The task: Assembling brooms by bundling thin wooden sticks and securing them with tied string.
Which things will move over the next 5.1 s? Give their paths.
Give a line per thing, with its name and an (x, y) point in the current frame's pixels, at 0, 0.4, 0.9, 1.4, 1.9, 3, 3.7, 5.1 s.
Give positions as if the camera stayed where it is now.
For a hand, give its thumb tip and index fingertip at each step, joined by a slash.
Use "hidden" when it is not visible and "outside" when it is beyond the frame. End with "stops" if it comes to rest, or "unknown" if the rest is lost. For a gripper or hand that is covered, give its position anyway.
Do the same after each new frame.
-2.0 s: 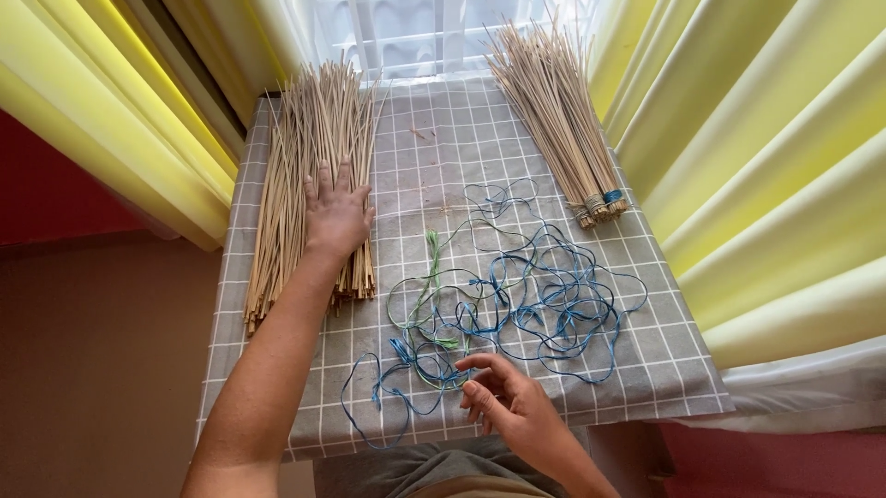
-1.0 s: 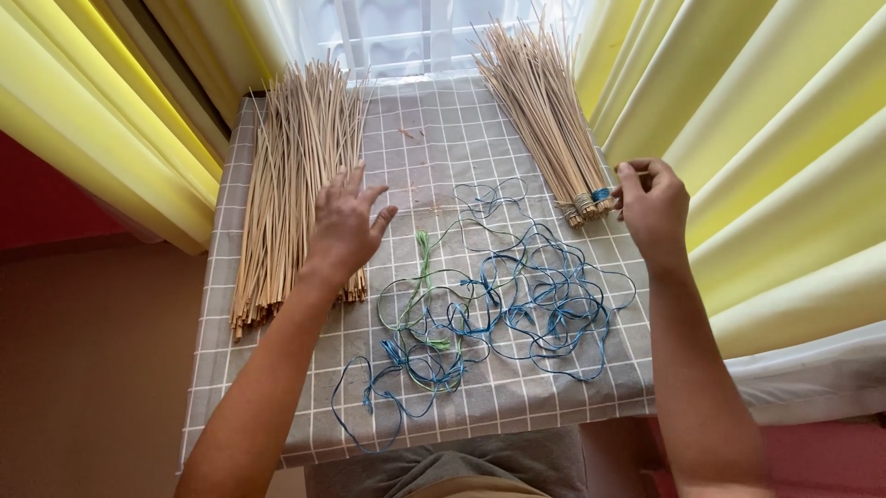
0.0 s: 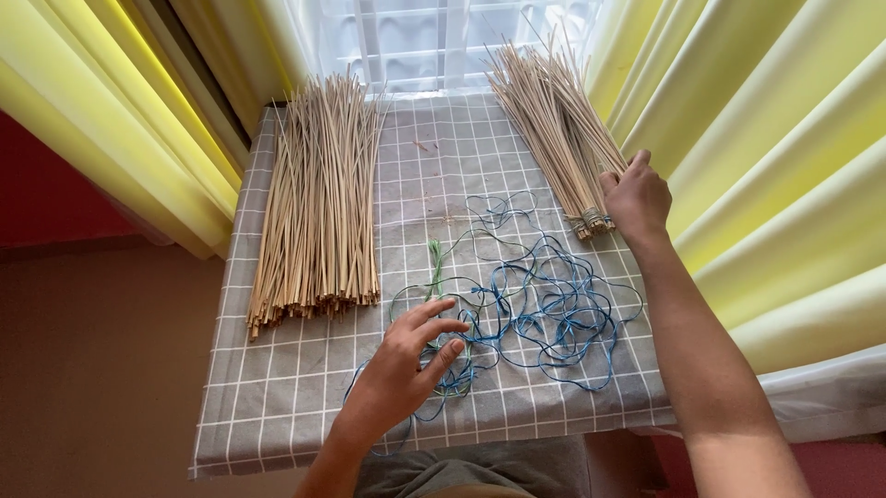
small bundle of thin wooden sticks: (591, 127) (628, 125) (638, 153) (414, 200) (411, 203) (309, 183) (244, 192) (243, 183)
blue binding string: hidden hidden (648, 306) (459, 382) (437, 380) (460, 350) (456, 337) (478, 332)
left hand: (461, 347)/(469, 332) (459, 349)/(466, 333) (480, 328)/(493, 309) (456, 267)/(460, 283) (448, 264)/(446, 272) (396, 253)/(416, 277) (382, 260)/(390, 264) (364, 249)/(379, 243)
right hand: (607, 172)/(631, 168) (650, 182)/(672, 178) (652, 266)/(636, 254) (492, 337)/(468, 329) (453, 388)/(449, 371) (484, 344)/(450, 352) (477, 324)/(452, 313) (474, 333)/(453, 315)

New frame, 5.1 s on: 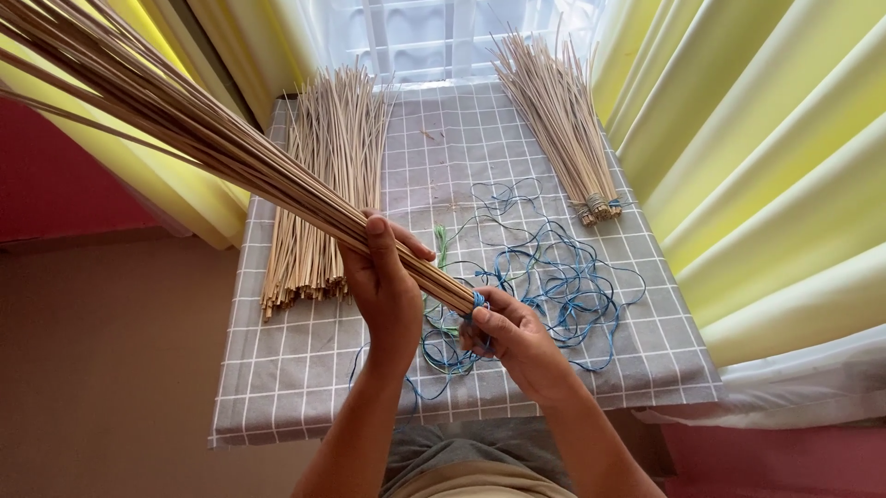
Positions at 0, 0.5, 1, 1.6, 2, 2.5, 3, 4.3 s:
small bundle of thin wooden sticks: (256, 163) (255, 166) (220, 185) (271, 187) (307, 181) (400, 195) (420, 188) (336, 169)
blue binding string: (478, 304) (531, 297) (600, 288) (627, 303) (634, 300) stops
left hand: (370, 227)/(384, 223) (375, 231)/(384, 224) (317, 224)/(336, 225) (345, 247)/(362, 259) (373, 254)/(384, 259) (440, 271)/(450, 286) (461, 274)/(454, 284) (353, 179)/(326, 192)
right hand: (478, 312)/(458, 296) (473, 301)/(458, 286) (614, 261)/(602, 257) (610, 314)/(607, 313) (607, 310)/(598, 282) (511, 338)/(480, 336) (442, 351)/(438, 353) (449, 352)/(438, 343)

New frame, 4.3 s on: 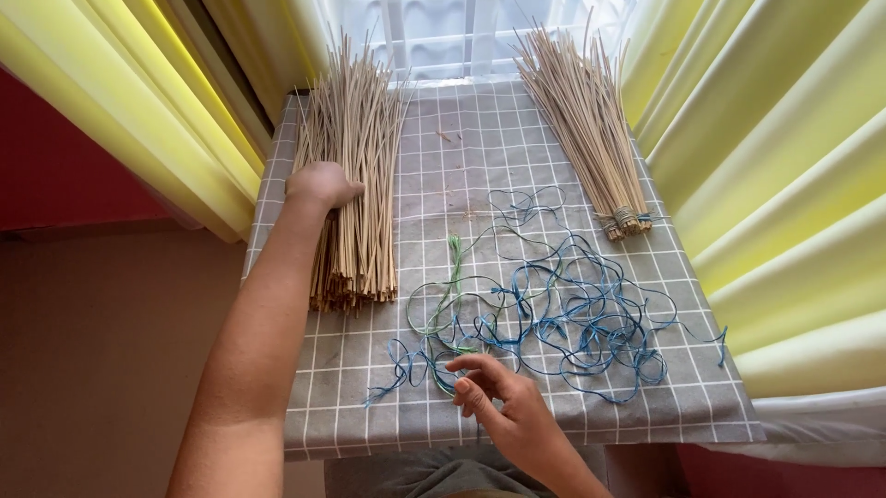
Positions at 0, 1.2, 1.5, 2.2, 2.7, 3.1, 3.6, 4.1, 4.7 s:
long loose blue string: (422, 371) (484, 397) (498, 391) (491, 388) (445, 405) stops
left hand: (364, 184)/(335, 197) (379, 193)/(329, 179) (378, 194)/(331, 166) (376, 192)/(336, 172) (377, 193)/(335, 173) (354, 159)/(327, 168) (347, 175)/(320, 169) (333, 185)/(319, 165) (358, 192)/(324, 164)
right hand: (461, 383)/(449, 370) outside (573, 429)/(592, 424) (542, 278)/(544, 280) (597, 310)/(593, 305) (398, 215)/(405, 209) (338, 196)/(360, 176) (356, 209)/(371, 181) (347, 211)/(375, 177)

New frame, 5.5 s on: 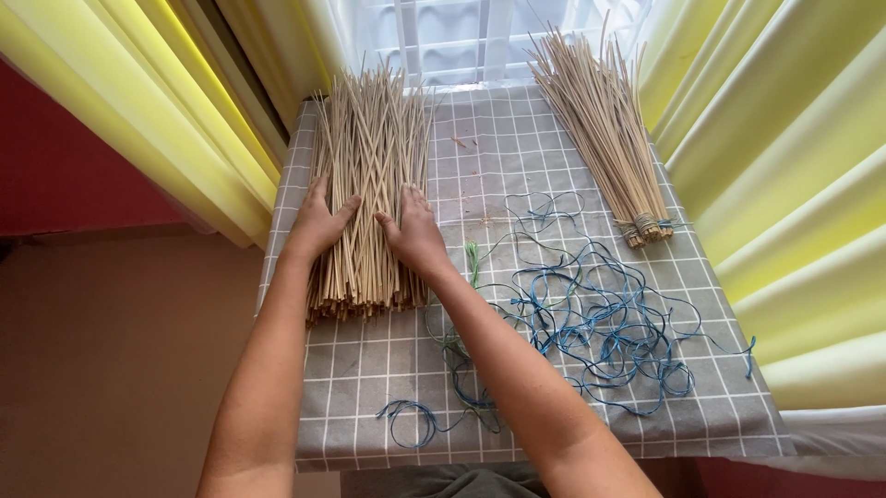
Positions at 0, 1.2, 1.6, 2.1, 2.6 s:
left hand: (366, 195)/(326, 174) (350, 202)/(330, 178) (362, 204)/(329, 176) (346, 192)/(330, 176) (342, 183)/(328, 161)

